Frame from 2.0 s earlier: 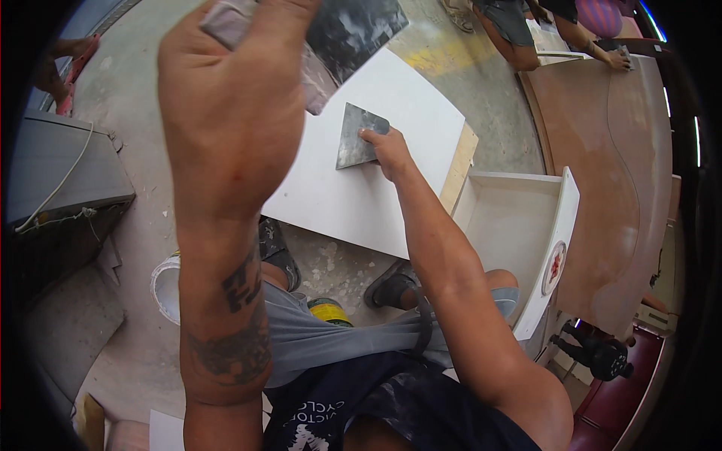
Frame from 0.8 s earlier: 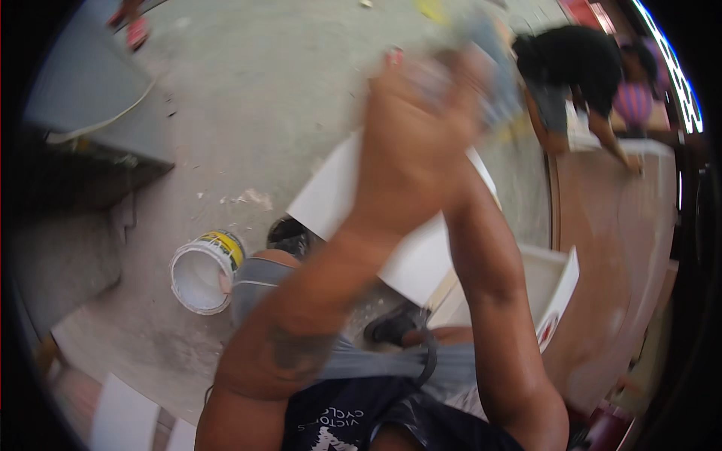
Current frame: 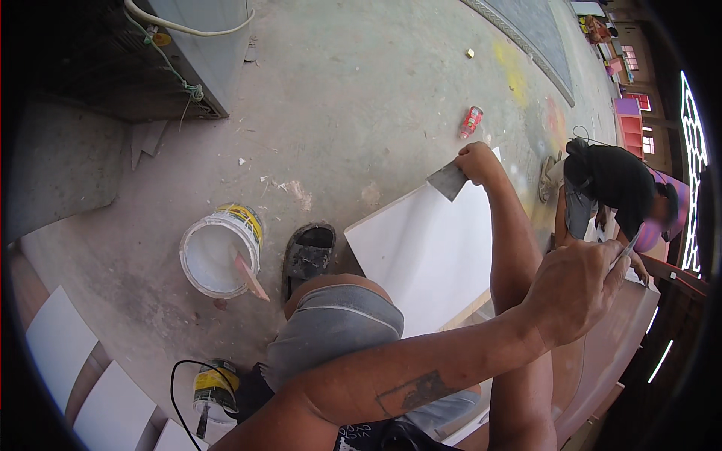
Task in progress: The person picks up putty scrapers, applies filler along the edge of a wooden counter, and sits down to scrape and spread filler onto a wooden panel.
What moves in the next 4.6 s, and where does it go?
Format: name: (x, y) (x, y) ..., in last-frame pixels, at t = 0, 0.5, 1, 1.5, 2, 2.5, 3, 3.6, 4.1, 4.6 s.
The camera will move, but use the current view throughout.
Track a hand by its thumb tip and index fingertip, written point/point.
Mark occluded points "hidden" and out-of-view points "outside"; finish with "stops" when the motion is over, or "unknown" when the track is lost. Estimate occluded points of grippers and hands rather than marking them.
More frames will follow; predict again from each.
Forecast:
wide gray metal putty scraper: (448, 180) (440, 181) (432, 191) (441, 187) (434, 144) (379, 225) (400, 216) (398, 215) (396, 214) (367, 230)
dark putty-stained scraper with pinkish piece: (626, 248) (623, 246) (624, 252) (626, 263) (625, 270) (624, 276) (623, 277) (619, 272) stops
left hand: (626, 261)/(615, 261) (625, 257)/(614, 258) (627, 266)/(615, 268) (623, 276)/(612, 278) (626, 278)/(611, 283) (622, 289)/(606, 292) (623, 288)/(610, 288) (624, 299)/(606, 298) (620, 304)/(606, 288) (623, 296)/(613, 277)
right hand: (461, 160)/(465, 163) (453, 161)/(454, 166) (454, 172)/(452, 173) (456, 157)/(460, 147) (454, 157)/(448, 141) (410, 223)/(392, 223) (423, 218)/(406, 218) (382, 232)/(364, 232) (409, 201)/(408, 184) (382, 208)/(385, 192)

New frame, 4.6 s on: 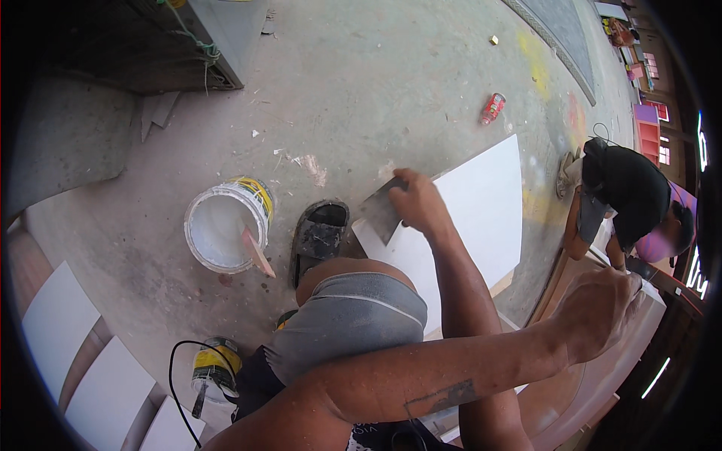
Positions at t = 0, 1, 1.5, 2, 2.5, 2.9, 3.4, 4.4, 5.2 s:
wide gray metal putty scraper: (382, 210) (462, 168) (472, 163) (464, 169) (464, 168) (519, 147) (523, 151) (498, 232) (513, 194)
dark putty-stained scraper with pinkish piece: (636, 276) (644, 283) (643, 276) (638, 288) (633, 290) (630, 279) (632, 272) (609, 294) (588, 269)
left hand: (641, 299)/(632, 278) (642, 305)/(630, 300) (633, 303)/(624, 297) (637, 308)/(631, 297) (632, 296)/(618, 295) (630, 288)/(616, 291) (628, 272)/(613, 276) (612, 302)/(598, 301) (599, 275)/(584, 255)
right hand: (399, 187)/(403, 172) (480, 157)/(487, 140) (487, 142)/(493, 132) (470, 158)/(474, 149) (477, 159)/(483, 147) (531, 141)/(542, 132) (522, 142)/(531, 132) (502, 237)/(501, 237) (523, 205)/(523, 188)

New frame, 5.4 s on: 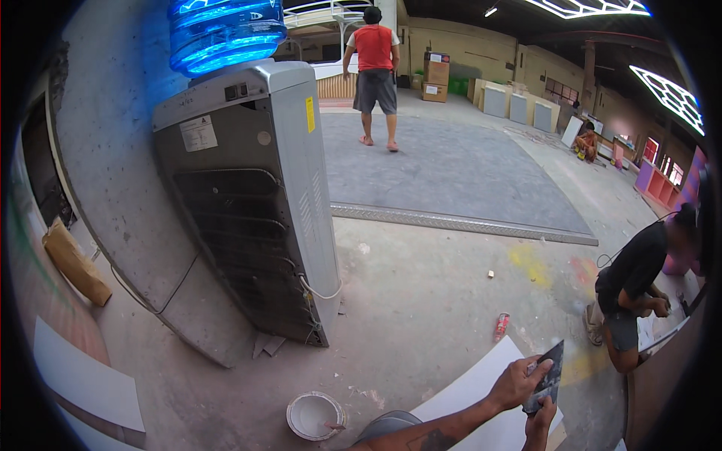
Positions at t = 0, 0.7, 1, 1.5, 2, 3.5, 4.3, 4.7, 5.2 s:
wide gray metal putty scraper: (534, 395) (565, 406) (578, 412) (573, 413) (558, 412) (558, 420) (551, 426) (551, 425) (566, 414)
dark putty-stained scraper with pinkish piece: (547, 374) (545, 394) (555, 400) (554, 403) (546, 404) (551, 401) (550, 404) (552, 403) (555, 399)
left hand: (548, 362)/(548, 360) (547, 381)/(551, 385) (555, 388)/(558, 391) (558, 392)/(557, 400) (553, 395)/(549, 402) (553, 390)/(553, 397) (554, 395)/(550, 402) (555, 393)/(554, 399) (555, 388)/(557, 393)
right hand: (539, 393)/(542, 380) (558, 413)/(574, 395) (572, 419)/(581, 403) (567, 415)/(571, 404) (552, 418)/(550, 409) (557, 419)/(570, 393) (553, 422)/(563, 398) (554, 420)/(563, 399) (564, 416)/(569, 399)

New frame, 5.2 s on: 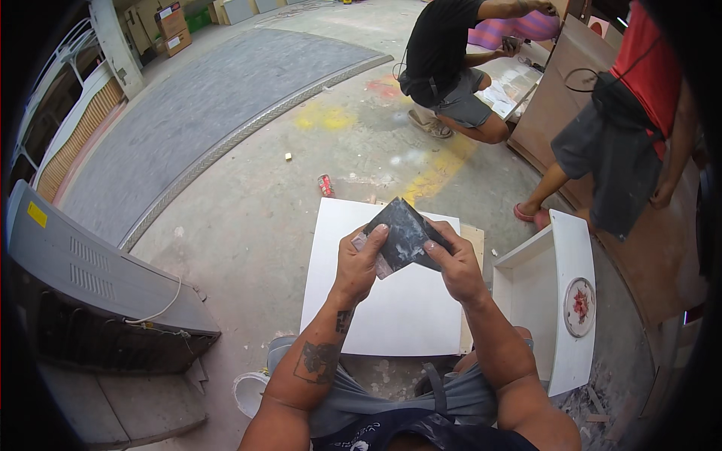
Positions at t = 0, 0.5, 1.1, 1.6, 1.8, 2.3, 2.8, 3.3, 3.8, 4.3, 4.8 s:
wide gray metal putty scraper: (429, 240) (426, 252) (423, 260) (423, 268) (447, 276) (481, 311) (469, 313) (478, 323) (372, 335) (391, 303) (409, 299)
dark putty-stained scraper with pinkish piece: (397, 235) (396, 240) (397, 242) (398, 246) (413, 253) (443, 323) (430, 307) (422, 282) (384, 268) (394, 271) (387, 302)
left hand: (383, 225)/(395, 226) (389, 230)/(401, 234) (391, 233)/(401, 237) (392, 236)/(402, 241) (405, 245)/(417, 250) (441, 314)/(441, 319) (422, 299)/(427, 301) (406, 268)/(411, 270) (392, 265)/(415, 268) (399, 274)/(433, 276) (413, 300)/(439, 286)
right hand: (427, 245)/(417, 222) (425, 248)/(416, 225) (425, 251)/(416, 230) (425, 256)/(416, 237) (453, 267)/(441, 246) (489, 324)/(485, 308) (473, 330)/(465, 318) (483, 338)/(481, 317) (384, 360)/(363, 353) (387, 335)/(379, 321) (400, 332)/(394, 317)

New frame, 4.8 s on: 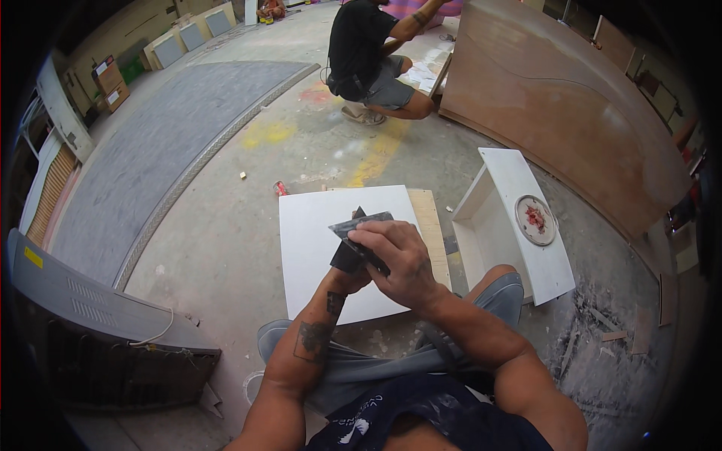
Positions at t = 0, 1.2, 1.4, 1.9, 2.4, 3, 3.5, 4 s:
wide gray metal putty scraper: (361, 230) (406, 249) (409, 248) (413, 238) (397, 248) (401, 253) (403, 260) (445, 274)
dark putty-stained scraper with pinkish piece: (350, 250) (363, 218) (361, 216) (368, 235) (359, 220) (368, 230) (374, 238) (423, 274)
left hand: (369, 239)/(391, 227) (335, 205)/(349, 207) (333, 206)/(349, 206) (376, 242)/(384, 232) (375, 231)/(378, 221) (385, 240)/(387, 234) (391, 252)/(393, 250) (409, 285)/(427, 264)
right hand: (365, 265)/(352, 244) (421, 242)/(417, 224) (426, 242)/(420, 222) (424, 233)/(413, 217) (409, 239)/(401, 224) (409, 244)/(399, 232) (410, 250)/(399, 240) (453, 266)/(447, 256)

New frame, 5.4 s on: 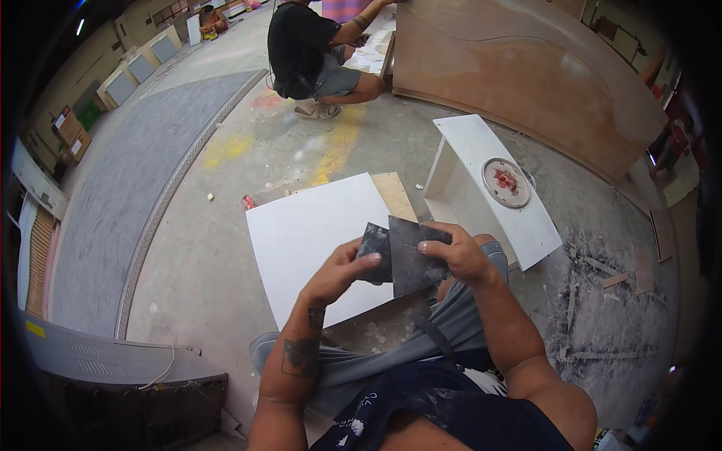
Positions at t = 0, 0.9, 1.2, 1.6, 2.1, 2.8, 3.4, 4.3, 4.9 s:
wide gray metal putty scraper: (416, 255) (394, 253) (396, 261) (401, 269) (397, 263) (399, 269) (402, 278) (393, 263) (392, 270)
dark putty-stained scraper with pinkish piece: (376, 251) (367, 248) (371, 253) (372, 260) (371, 251) (373, 260) (377, 267) (368, 255) hidden
left hand: (374, 251)/(389, 248) (378, 248)/(377, 243) (381, 258)/(378, 254) (385, 265)/(384, 267) (381, 255)/(380, 247) (384, 264)/(377, 265) (388, 272)/(383, 271) (381, 257)/(373, 261) (383, 261)/(384, 259)
right hand: (423, 244)/(408, 234) (395, 247)/(391, 235) (398, 251)/(394, 242) (401, 259)/(390, 253) (400, 256)/(391, 248) (400, 258)/(390, 253) (403, 267)/(391, 264) (392, 254)/(381, 250) (394, 259)/(383, 256)

